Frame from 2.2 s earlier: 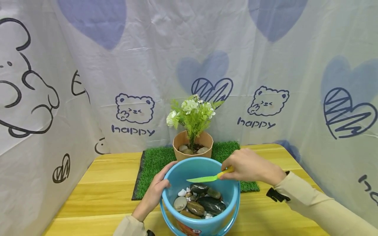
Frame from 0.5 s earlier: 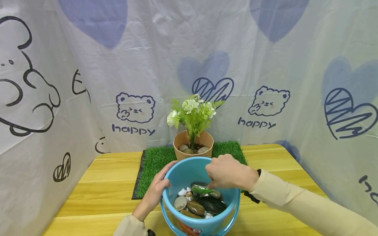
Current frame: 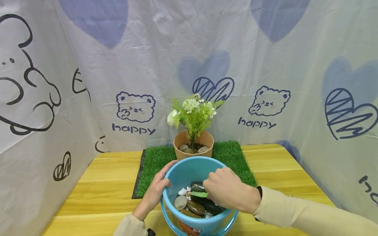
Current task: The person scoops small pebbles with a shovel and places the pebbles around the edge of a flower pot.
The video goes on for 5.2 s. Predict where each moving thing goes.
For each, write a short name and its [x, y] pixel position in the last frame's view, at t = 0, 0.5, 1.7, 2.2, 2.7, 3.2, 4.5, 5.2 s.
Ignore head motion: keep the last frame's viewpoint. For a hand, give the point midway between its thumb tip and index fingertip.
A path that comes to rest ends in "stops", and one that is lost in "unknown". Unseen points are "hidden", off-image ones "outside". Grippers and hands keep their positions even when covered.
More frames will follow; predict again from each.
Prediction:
green shovel with yellow handle: [202, 195] [205, 187] [202, 178] [201, 177] [200, 176] [200, 176] [200, 176] [202, 174]
dark gray oval pebble: [198, 187] [198, 182] [186, 177] [185, 176] [183, 175] [184, 175] [183, 174] [183, 171]
right hand: [210, 188] [214, 185] [214, 174] [212, 173] [210, 171] [211, 171] [211, 171] [213, 168]

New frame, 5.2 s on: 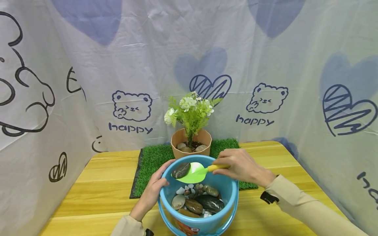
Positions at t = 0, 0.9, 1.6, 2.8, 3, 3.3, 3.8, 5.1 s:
green shovel with yellow handle: [200, 173] [203, 148] [204, 143] [202, 142] [201, 142] [201, 141] [200, 144] [194, 165]
dark gray oval pebble: [181, 170] [189, 143] [192, 143] hidden hidden hidden hidden hidden
right hand: [211, 167] [213, 147] [211, 141] [212, 139] [211, 139] [211, 140] [211, 143] [208, 162]

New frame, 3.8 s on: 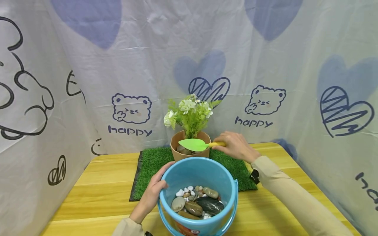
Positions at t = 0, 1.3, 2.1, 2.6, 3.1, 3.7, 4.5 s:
green shovel with yellow handle: [200, 146] [194, 166] [193, 168] [194, 170] [194, 170] [197, 169] [199, 184]
right hand: [210, 145] [207, 163] [207, 165] [207, 166] [207, 166] [210, 165] [208, 174]

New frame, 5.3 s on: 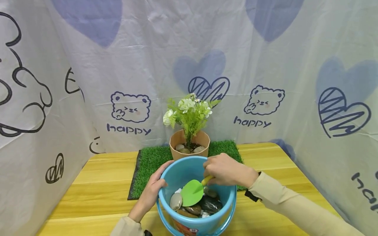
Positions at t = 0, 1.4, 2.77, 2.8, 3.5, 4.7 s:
green shovel with yellow handle: [196, 189] [196, 180] [203, 172] stops
round beige pebble: [176, 201] [176, 185] [185, 173] stops
right hand: [205, 181] [205, 173] [214, 167] stops

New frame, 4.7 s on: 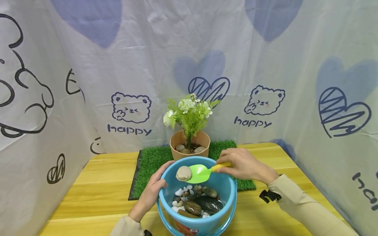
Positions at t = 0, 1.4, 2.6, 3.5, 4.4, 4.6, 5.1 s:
green shovel with yellow handle: [203, 173] [202, 172] [205, 159] [205, 147] [206, 144] [206, 142] [205, 139]
round beige pebble: [184, 173] [184, 173] [187, 156] [189, 144] [191, 141] [192, 141] [185, 153]
right hand: [213, 167] [213, 167] [216, 157] [214, 147] [213, 142] [214, 141] [213, 138]

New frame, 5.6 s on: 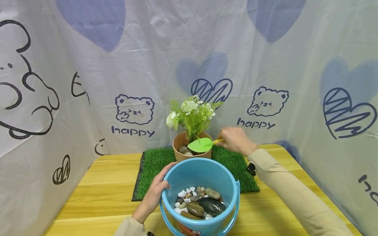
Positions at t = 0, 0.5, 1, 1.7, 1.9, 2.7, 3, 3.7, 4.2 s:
green shovel with yellow handle: [206, 144] [206, 146] [207, 147] [213, 150] [212, 153] [214, 162] [214, 166] [214, 175] [215, 183]
right hand: [214, 142] [215, 146] [216, 148] [223, 152] [223, 155] [223, 162] [222, 167] [222, 173] [225, 179]

